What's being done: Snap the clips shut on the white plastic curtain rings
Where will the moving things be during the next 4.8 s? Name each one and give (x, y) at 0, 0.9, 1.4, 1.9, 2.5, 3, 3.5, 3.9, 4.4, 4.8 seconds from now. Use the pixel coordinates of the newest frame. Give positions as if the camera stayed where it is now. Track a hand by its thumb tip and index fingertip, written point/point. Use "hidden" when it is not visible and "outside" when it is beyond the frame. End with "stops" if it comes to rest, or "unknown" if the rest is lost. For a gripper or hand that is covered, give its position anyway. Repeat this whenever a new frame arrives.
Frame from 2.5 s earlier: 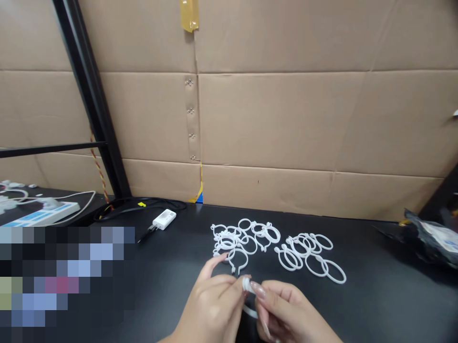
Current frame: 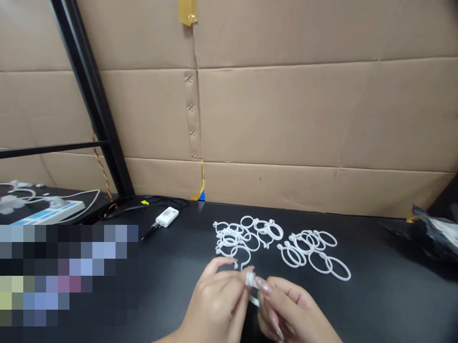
white plastic curtain ring: (254, 291) (256, 297) (252, 291) (253, 297) (293, 246) (296, 246) hidden hidden hidden hidden
white plastic curtain ring: (276, 231) (276, 231) (276, 231) (276, 231) (276, 231) (276, 231) (270, 230) (273, 285) (256, 290) (253, 294)
left hand: (244, 284)/(258, 298) (250, 291)/(263, 302) (246, 285)/(260, 290) (245, 288)/(264, 287) (248, 281)/(250, 260) (242, 279)/(251, 251) (244, 279)/(249, 248) (266, 335)/(263, 258) (270, 322)/(267, 272) (263, 321)/(261, 264)
right hand: (260, 278)/(277, 318) (256, 284)/(273, 328) (258, 292)/(262, 328) unknown

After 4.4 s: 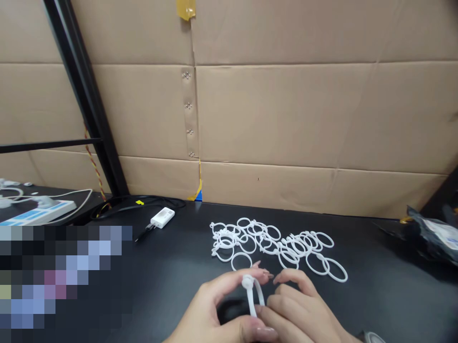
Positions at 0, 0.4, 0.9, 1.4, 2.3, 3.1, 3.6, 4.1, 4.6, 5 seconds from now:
white plastic curtain ring: (254, 298) (251, 301) (262, 308) (267, 324) (269, 325) (268, 316) (268, 320) (268, 323) (269, 325) (269, 330)
left hand: (268, 328)/(266, 275) (260, 327)/(259, 268) (264, 340)/(266, 271) (260, 329)/(272, 278) (260, 331)/(274, 277) (260, 324)/(248, 312) (244, 306)/(258, 297) (244, 307)/(260, 269) (242, 309)/(262, 273) (246, 306)/(264, 283)

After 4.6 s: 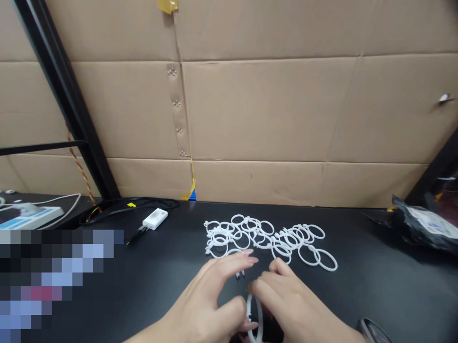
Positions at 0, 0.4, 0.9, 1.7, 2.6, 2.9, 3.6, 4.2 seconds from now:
white plastic curtain ring: (254, 317) (255, 322) (252, 302) (250, 282) (238, 300) (238, 300) (238, 309) (295, 241)
left hand: (234, 303)/(252, 268) (238, 300)/(255, 277) (246, 310)/(239, 313) (234, 283)/(241, 285) (233, 288)/(251, 281) (232, 291)/(252, 285) (237, 286)/(251, 271) (234, 276)/(239, 243)
right hand: (250, 324)/(256, 319) (249, 336)/(260, 327) (250, 318)/(257, 300) (254, 275)/(259, 282) (240, 313)/(250, 328) (239, 298)/(255, 333) (237, 309)/outside (281, 230)/(286, 243)

